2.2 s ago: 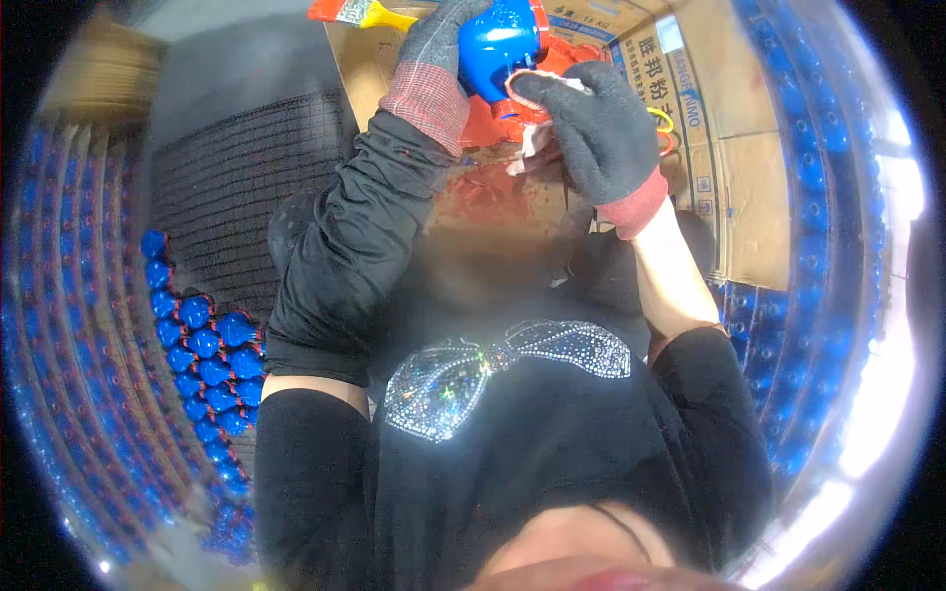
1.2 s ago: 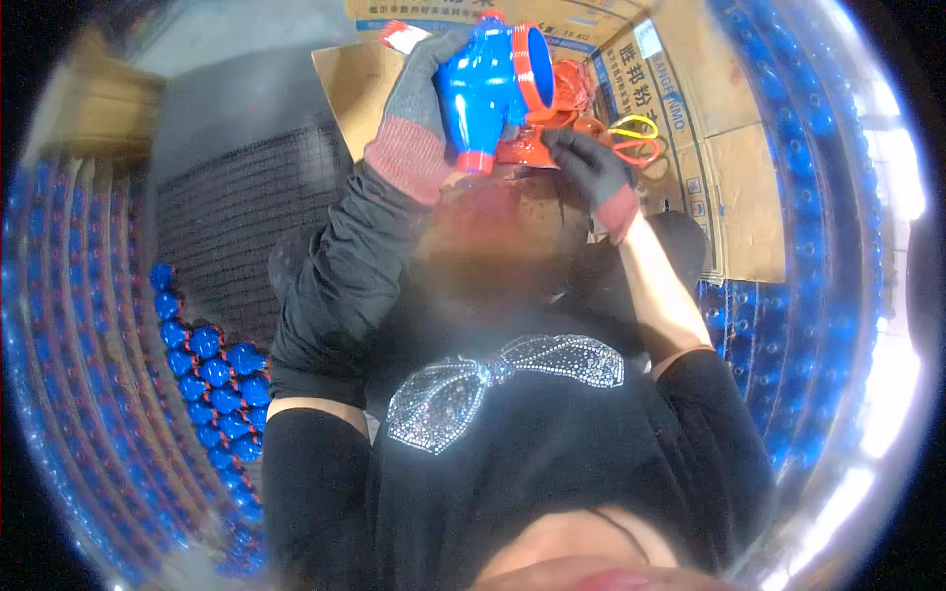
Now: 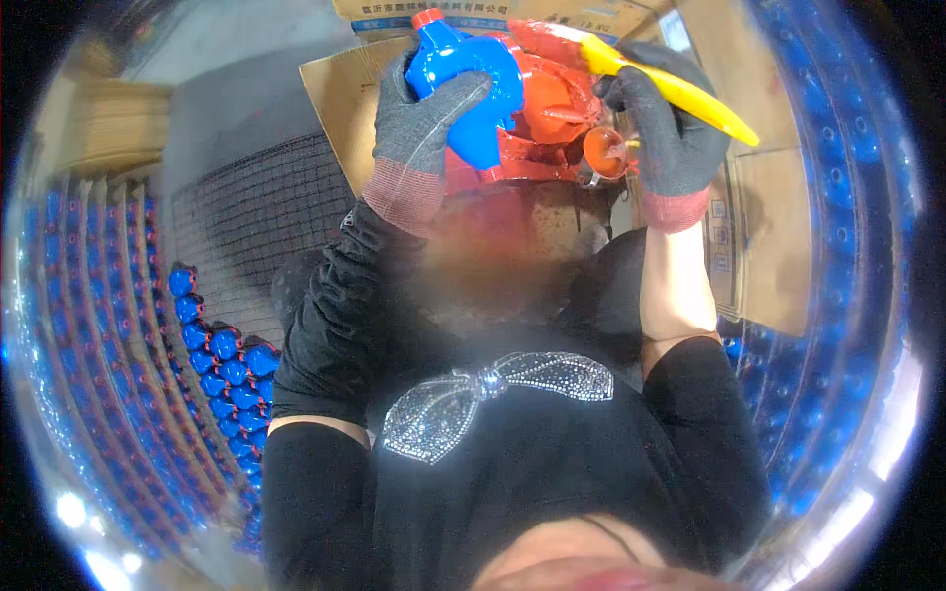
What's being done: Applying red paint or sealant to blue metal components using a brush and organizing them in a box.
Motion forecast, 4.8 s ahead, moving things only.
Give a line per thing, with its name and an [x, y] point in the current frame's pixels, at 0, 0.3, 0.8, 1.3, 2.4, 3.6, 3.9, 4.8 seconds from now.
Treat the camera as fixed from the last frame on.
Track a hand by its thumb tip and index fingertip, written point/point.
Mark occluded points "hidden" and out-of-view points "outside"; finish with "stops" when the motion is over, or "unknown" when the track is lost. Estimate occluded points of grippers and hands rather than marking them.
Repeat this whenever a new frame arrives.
blue metal meter housing: [467, 89] [489, 80] [452, 83] [415, 79] [338, 326] [373, 376] hidden hidden
yellow-handled paintbrush: [628, 71] [637, 81] [581, 124] [557, 167] [547, 211] [568, 205] [557, 220] hidden
left hand: [482, 79]/[452, 48] [512, 95]/[471, 51] [448, 62]/[438, 44] [357, 60]/[406, 34] [351, 324]/[334, 332] [380, 365]/[364, 377] [365, 385]/[366, 381] [459, 39]/[460, 12]
right hand: [630, 76]/[623, 49] [616, 86]/[616, 61] [564, 141]/[567, 116] [537, 169]/[533, 158] [545, 232]/[537, 222] [570, 229]/[563, 217] [545, 248]/[526, 224] unknown

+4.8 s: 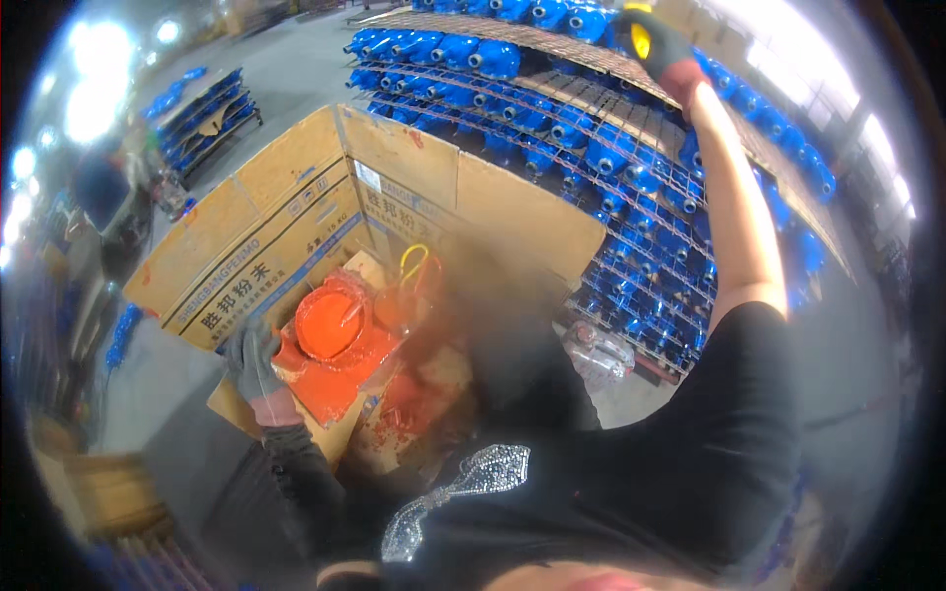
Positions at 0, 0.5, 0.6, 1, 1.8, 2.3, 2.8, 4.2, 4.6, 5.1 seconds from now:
yellow-handled paintbrush: [639, 33] [632, 20] [635, 31] outside [283, 264] [326, 306] [303, 244] [305, 279] [307, 266] [297, 275]
blue metal meter housing: hidden [639, 32] [633, 43] [625, 33] [247, 346] [212, 392] [255, 348] [261, 357] [272, 358] [313, 349]
left hand: [248, 344]/[239, 325] [248, 352]/[247, 339] [252, 346]/[251, 335] [251, 345]/[251, 333] [236, 354]/[237, 327] [156, 390]/[166, 345] [284, 349]/[237, 335] [228, 373]/[258, 334] [241, 365]/[272, 329] [330, 375]/[292, 336]
right hand: [623, 38]/[617, 21] [625, 43]/[617, 29] [627, 46]/[616, 30] outside [272, 284]/[261, 272] [328, 321]/[320, 309] [304, 255]/[296, 236] [318, 283]/[311, 265] [313, 275]/[306, 261] [296, 290]/[291, 276]

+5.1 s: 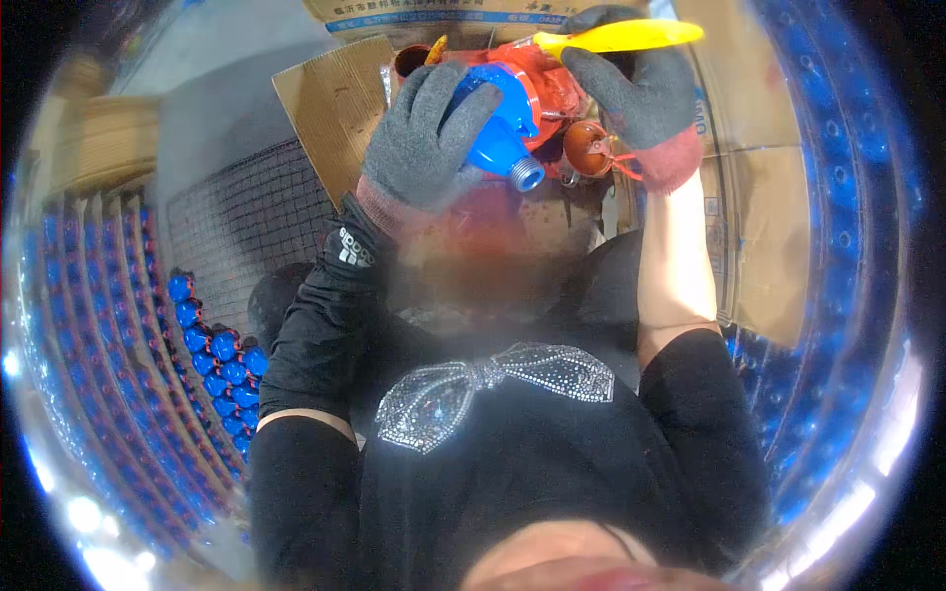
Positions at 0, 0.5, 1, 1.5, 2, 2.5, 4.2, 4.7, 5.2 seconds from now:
yellow-handled paintbrush: [591, 41] [591, 61] [567, 79] [572, 52] [577, 27] [526, 99] [587, 72] [605, 42] [605, 38]
blue metal meter housing: [495, 121] [454, 77] [410, 82] [388, 79] [381, 91] [394, 100] [458, 128] [441, 81] [449, 118]
left hand: [480, 162]/[491, 88] [460, 115]/[431, 42] [363, 64]/[401, 45] [313, 74]/[412, 46] [322, 93]/[397, 68] [372, 69]/[387, 60] [410, 88]/[466, 83] [410, 98]/[423, 46] [460, 103]/[456, 75]
right hand: [571, 53]/[579, 33] [576, 73]/[580, 41] [553, 88]/[555, 65] [574, 72]/[595, 60] [573, 42]/[584, 24] [522, 116]/[520, 101] [563, 90]/[573, 88] [585, 60]/[588, 45] [605, 47]/[609, 26]

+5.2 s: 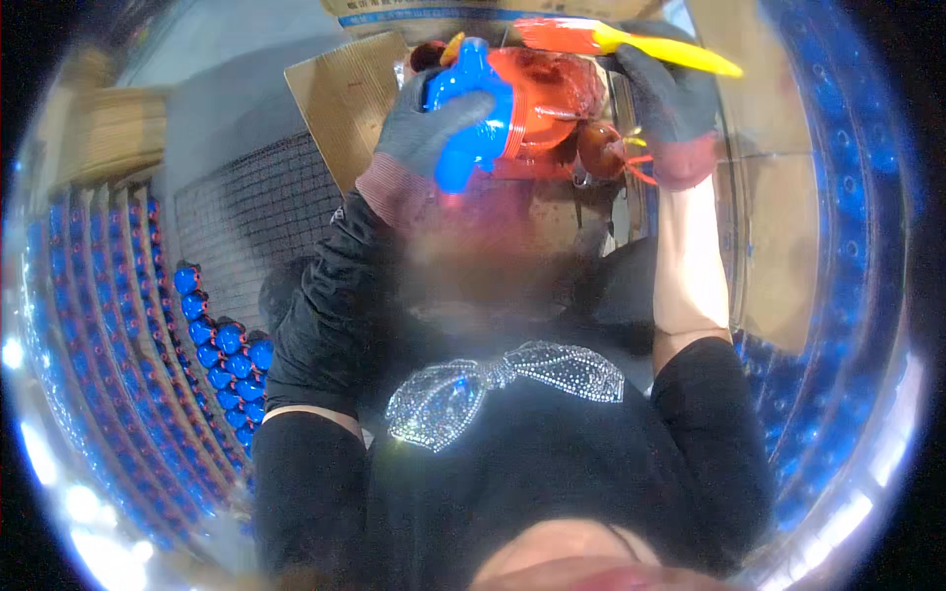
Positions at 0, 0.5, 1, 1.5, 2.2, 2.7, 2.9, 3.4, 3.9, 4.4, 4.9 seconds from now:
yellow-handled paintbrush: [627, 43] [595, 79] [611, 69] [581, 70] [612, 75] [623, 136] [630, 147] [518, 265] [494, 261] [544, 124] [597, 125]
blue metal meter housing: [470, 115] [495, 110] [492, 127] [484, 123] [458, 93] [360, 60] [318, 51] [321, 78] [313, 106] [282, 148] [259, 181]
left hand: [483, 101]/[478, 73] [500, 144]/[472, 76] [460, 81]/[504, 70] [431, 85]/[504, 83] [478, 96]/[466, 50] [309, 40]/outside [303, 59]/outside [363, 91]/[255, 34] [364, 130]/[237, 45] [235, 164]/[178, 55] [277, 206]/[255, 191]
right hand: [626, 52]/[630, 31] [584, 93]/[585, 68] [602, 83]/[608, 74] [567, 88]/[572, 75] [611, 99]/[642, 87] [608, 152]/[633, 169] [623, 164]/[639, 163] [514, 275]/[530, 284] [496, 278]/[495, 281] [553, 143]/[549, 123] [593, 141]/[585, 118]

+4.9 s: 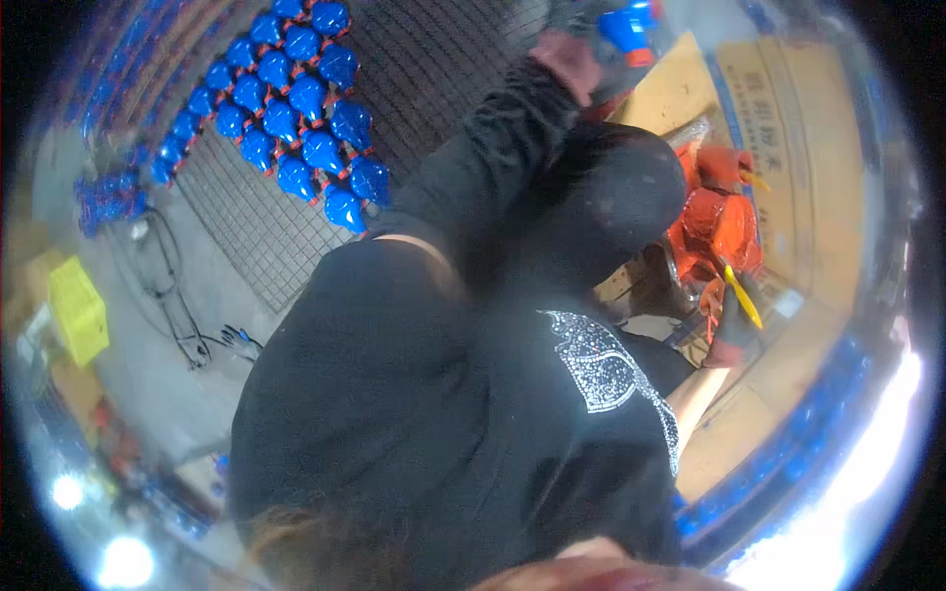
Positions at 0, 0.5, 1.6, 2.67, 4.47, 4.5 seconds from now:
yellow-handled paintbrush: [736, 287] [717, 284] [762, 343] [776, 524] [826, 264] [824, 265]
blue metal meter housing: [627, 28] [421, 95] hidden hidden hidden hidden
blue metal meter housing: hidden hidden hidden [760, 522] [779, 219] [783, 222]
left hand: [602, 47]/[608, 20] [417, 124]/[415, 112] outside [768, 162]/[766, 153] [798, 165]/[798, 205] [802, 171]/[802, 209]
right hand: [726, 289]/[735, 277] [700, 270]/[709, 262] [750, 337]/[767, 326] [772, 516]/[778, 511] [827, 272]/[827, 249] [824, 272]/[825, 249]

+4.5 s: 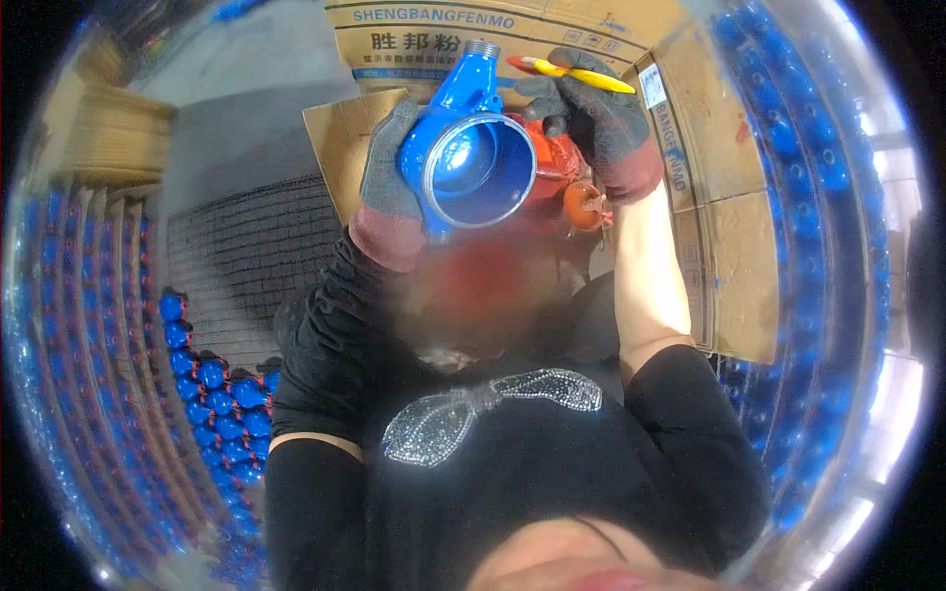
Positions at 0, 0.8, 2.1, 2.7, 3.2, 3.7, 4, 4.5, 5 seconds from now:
yellow-handled paintbrush: [569, 72] [575, 95] [571, 121] [554, 106] [558, 111] [546, 108] [546, 111] [547, 97] [506, 76]
blue metal meter housing: [467, 154] [523, 201] [515, 245] [496, 221] [476, 219] [461, 214] [472, 217] [493, 203] [456, 176]
left hand: [402, 107]/[466, 106] [485, 156]/[542, 151] [473, 184]/[532, 180] [422, 156]/[520, 174] [425, 159]/[529, 178] [419, 155]/[506, 170] [420, 156]/[514, 176] [439, 153]/[509, 162] [382, 131]/[473, 133]
right hand: [578, 78]/[549, 61] [543, 170]/[530, 127] [560, 144]/[508, 137] [529, 155]/[533, 118] [540, 145]/[532, 111] [534, 135]/[521, 117] [519, 152]/[531, 110] [522, 156]/[517, 125] [588, 111]/[543, 97]

